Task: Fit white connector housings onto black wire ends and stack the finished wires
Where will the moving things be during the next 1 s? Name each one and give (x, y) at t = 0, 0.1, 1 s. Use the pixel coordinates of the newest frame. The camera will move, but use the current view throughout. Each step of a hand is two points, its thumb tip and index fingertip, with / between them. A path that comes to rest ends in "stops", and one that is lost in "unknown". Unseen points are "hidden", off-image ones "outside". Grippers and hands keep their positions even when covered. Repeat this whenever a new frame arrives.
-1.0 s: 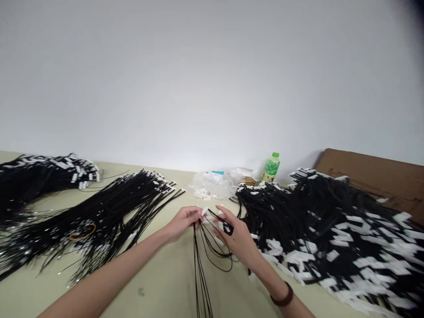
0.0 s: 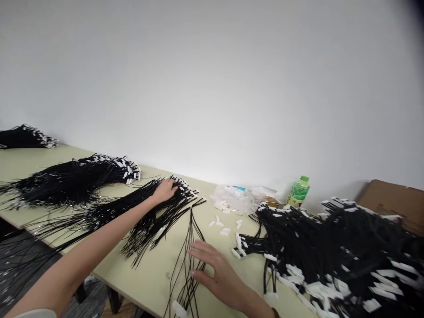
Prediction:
small bunch of black wires with white connector: (187, 263) (188, 264) (165, 224)
left hand: (182, 189)/(179, 184) (176, 191)/(166, 180) (160, 198)/(162, 189)
right hand: (191, 274)/(186, 253) (184, 280)/(180, 253) (160, 222)/(175, 209)

